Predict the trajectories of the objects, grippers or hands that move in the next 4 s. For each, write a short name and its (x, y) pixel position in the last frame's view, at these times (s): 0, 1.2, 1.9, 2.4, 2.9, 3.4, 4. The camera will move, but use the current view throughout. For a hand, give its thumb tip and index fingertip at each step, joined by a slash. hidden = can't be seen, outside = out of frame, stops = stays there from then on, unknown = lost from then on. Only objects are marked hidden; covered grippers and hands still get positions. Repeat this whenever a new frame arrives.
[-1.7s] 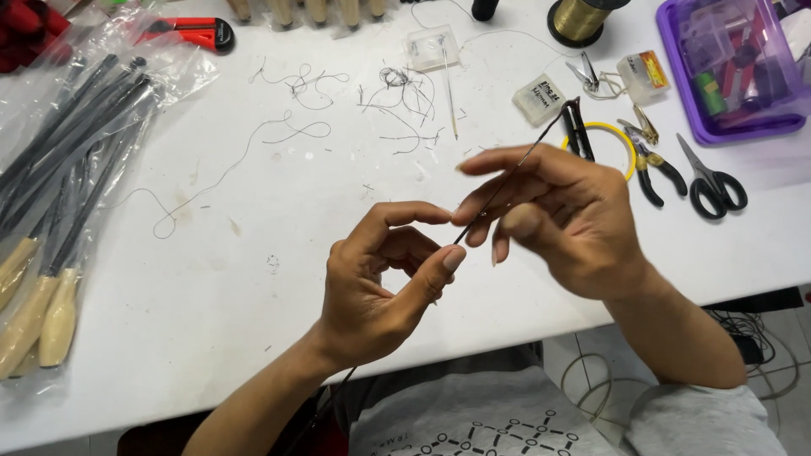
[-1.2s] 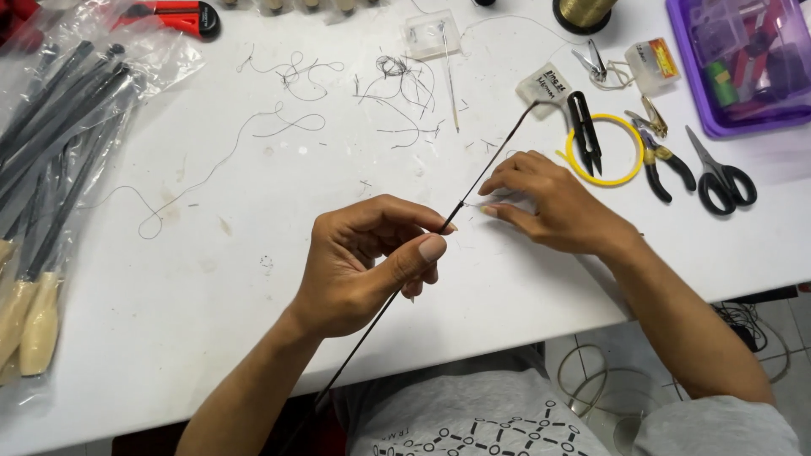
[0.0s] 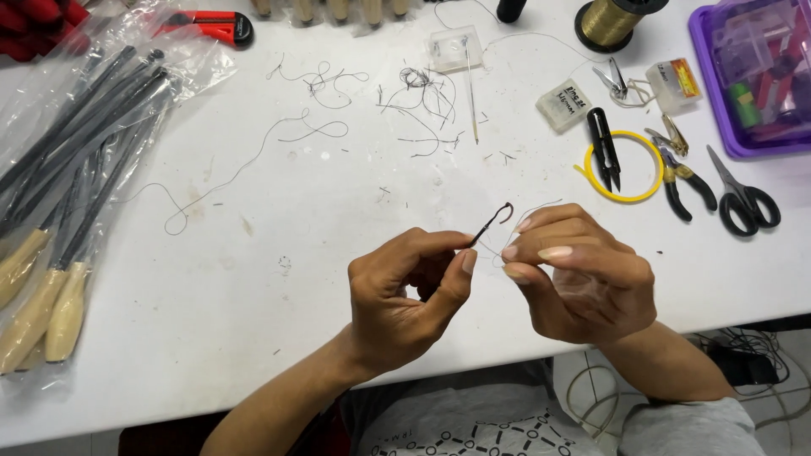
thin black rod with curved cord tip: (473, 243) (473, 254) (468, 245) (467, 241) (469, 243) (481, 249) (500, 229)
fine binding thread: (501, 255) (493, 245) (492, 234) (484, 245) (496, 242) hidden hidden
left hand: (469, 258)/(471, 252) (473, 258)/(475, 235) (469, 260)/(477, 226) (457, 257)/(473, 227) (458, 256)/(478, 231) (469, 265)/(489, 240) (494, 246)/(494, 238)
right hand: (515, 267)/(560, 258) (504, 251)/(540, 249) (483, 272)/(474, 183) (503, 253)/(479, 214) (518, 243)/(491, 216) (505, 242)/(501, 226) (511, 234)/(511, 220)

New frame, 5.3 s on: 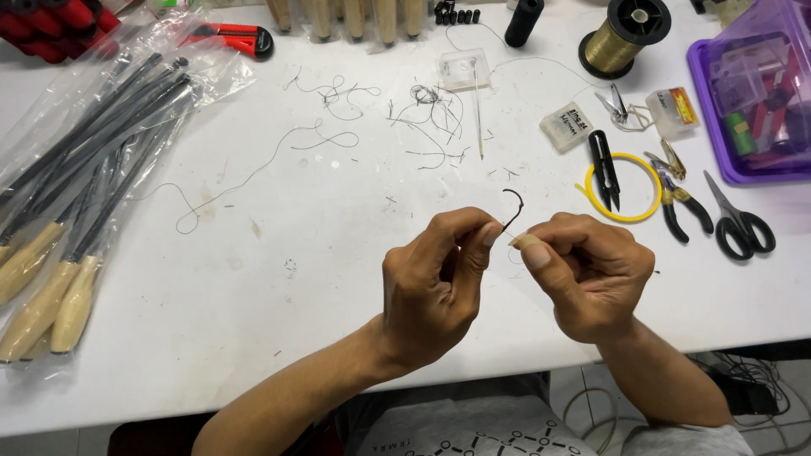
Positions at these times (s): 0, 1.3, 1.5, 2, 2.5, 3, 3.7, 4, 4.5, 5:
thin black rod with curved cord tip: (501, 231) (490, 254) (487, 246) (486, 223) (484, 224) (482, 225) (484, 229) (486, 226) (479, 231) (479, 217)
fine binding thread: (513, 239) hidden hidden (521, 230) (521, 231) (519, 233) (520, 236) (520, 234) (518, 234) (526, 219)
left hand: (488, 234)/(490, 231) (501, 245)/(505, 236) (495, 242)/(499, 227) (481, 236)/(489, 221) (473, 236)/(487, 224) (475, 240)/(479, 237) (478, 244)/(478, 237) (473, 238)/(484, 235) (498, 243)/(491, 229) (491, 228)/(490, 229)
right hand: (530, 243)/(527, 247) (518, 230)/(526, 242) (533, 237)/(519, 241) (544, 229)/(539, 237) (544, 230)/(543, 239) (541, 233)/(542, 239) (541, 234)/(541, 242) (542, 234)/(542, 241) (531, 235)/(532, 242) (607, 143)/(600, 130)

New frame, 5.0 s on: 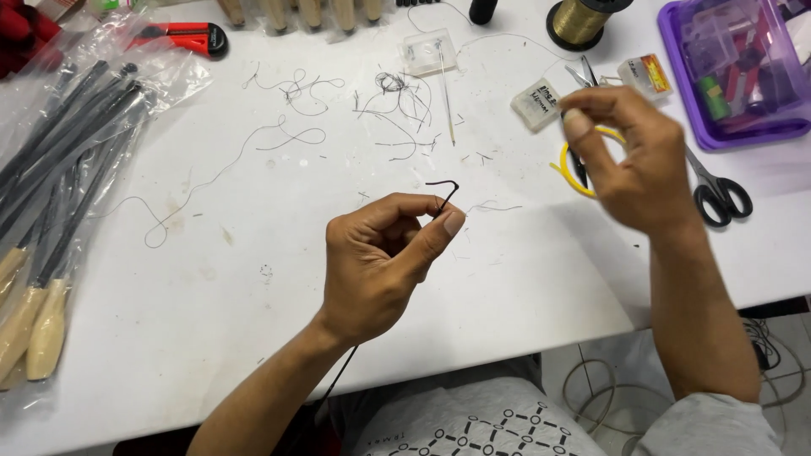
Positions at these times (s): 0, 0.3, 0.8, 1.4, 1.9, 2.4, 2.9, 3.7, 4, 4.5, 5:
thin black rod with curved cord tip: (440, 210) (449, 209) (476, 206) (469, 193) stops
brass-colored nail clipper: (641, 131) (641, 131) (629, 144) (606, 171) (532, 180) (526, 180) (527, 189) (523, 190) (523, 190) (537, 187) (530, 190)
left hand: (452, 220)/(453, 221) (461, 220)/(463, 220) (491, 216)/(492, 214) (485, 199)/(489, 202) (480, 198)/(489, 196) (479, 196)/(488, 195) (479, 198)/(489, 187) (477, 195)/(487, 185) (477, 193)/(486, 188) stops
right hand: (572, 120)/(564, 107) (630, 62)/(630, 61) (640, 128)/(639, 128) (620, 182)/(653, 105) (539, 223)/(592, 161) (536, 221)/(585, 158) (532, 232)/(586, 172) (527, 230)/(580, 179) (528, 225)/(579, 182) (536, 229)/(592, 171) (528, 231)/(584, 174)

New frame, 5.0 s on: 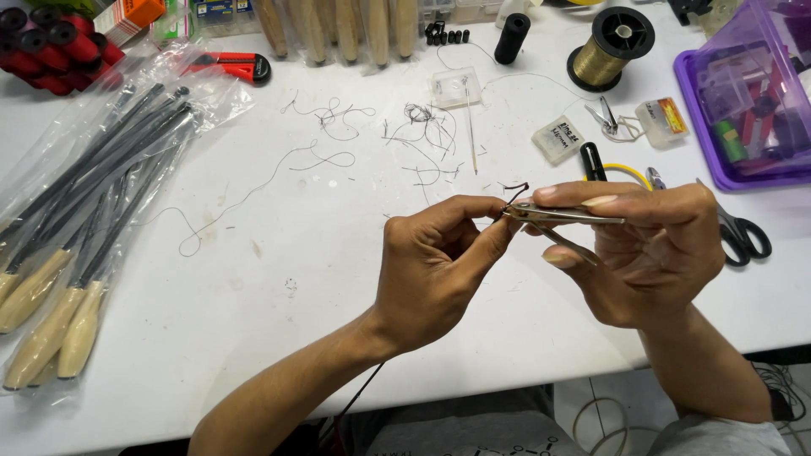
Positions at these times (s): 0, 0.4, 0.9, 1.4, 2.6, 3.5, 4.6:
brass-colored nail clipper: (563, 218) (559, 223) (559, 224) (592, 193) hidden hidden hidden
left hand: (511, 220)/(519, 218) (510, 223)/(517, 217) (510, 222)/(517, 216) (513, 221)/(515, 221) (505, 229)/(484, 231) (491, 211)/(504, 225) (509, 230)/(504, 235)
right hand: (555, 257)/(611, 206) (554, 261)/(614, 217) (555, 261)/(606, 220) (574, 216)/(586, 175) (570, 230)/(570, 239) (567, 226)/(569, 234) (567, 235)/(565, 237)

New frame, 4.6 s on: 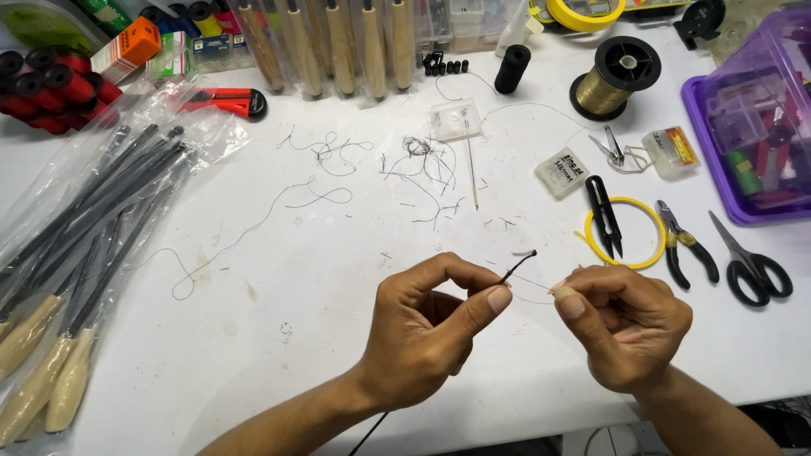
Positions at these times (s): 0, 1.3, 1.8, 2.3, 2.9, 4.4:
thin black rod with curved cord tip: (501, 281) (507, 289) (506, 291) (502, 298) (499, 290) (507, 282)
fine binding thread: (545, 288) (521, 317) (544, 290) (542, 293) (534, 307) (532, 300)
left hand: (502, 297)/(496, 300) (506, 302)/(508, 294) (494, 302)/(513, 300) (507, 309)/(501, 272) (499, 300)/(499, 274) (490, 307)/(500, 286)
right hand: (565, 294)/(563, 294) (538, 343)/(534, 322) (568, 299)/(571, 292) (562, 302)/(565, 296) (550, 327)/(553, 316) (551, 312)/(554, 305)

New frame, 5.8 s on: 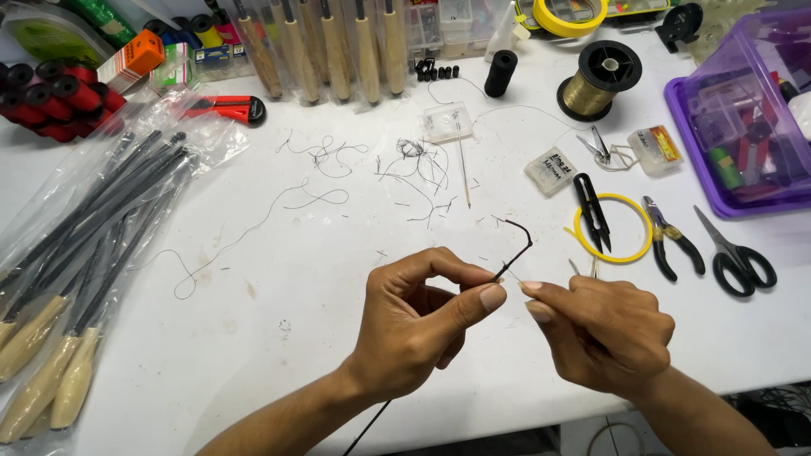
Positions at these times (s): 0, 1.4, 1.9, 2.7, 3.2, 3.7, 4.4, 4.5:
thin black rod with curved cord tip: (495, 277) (490, 272) (494, 276) (501, 282) (503, 284) (489, 281) (464, 265) (461, 266)
fine binding thread: (520, 281) (541, 286) (529, 280) (527, 283) (524, 283) (509, 283) hidden hidden
left hand: (493, 293)/(486, 294) (494, 287)/(491, 278) (490, 290)/(494, 284) (494, 294)/(500, 293) (497, 297)/(513, 287) (497, 293)/(495, 287) (479, 271)/(482, 277) (477, 269)/(479, 275)
right hand: (537, 298)/(534, 287) (554, 297)/(566, 284) (542, 285)/(552, 276) (535, 290)/(546, 278) (533, 291)/(545, 280) (519, 290)/(527, 281) (499, 201)/(485, 188) (476, 171)/(471, 156)

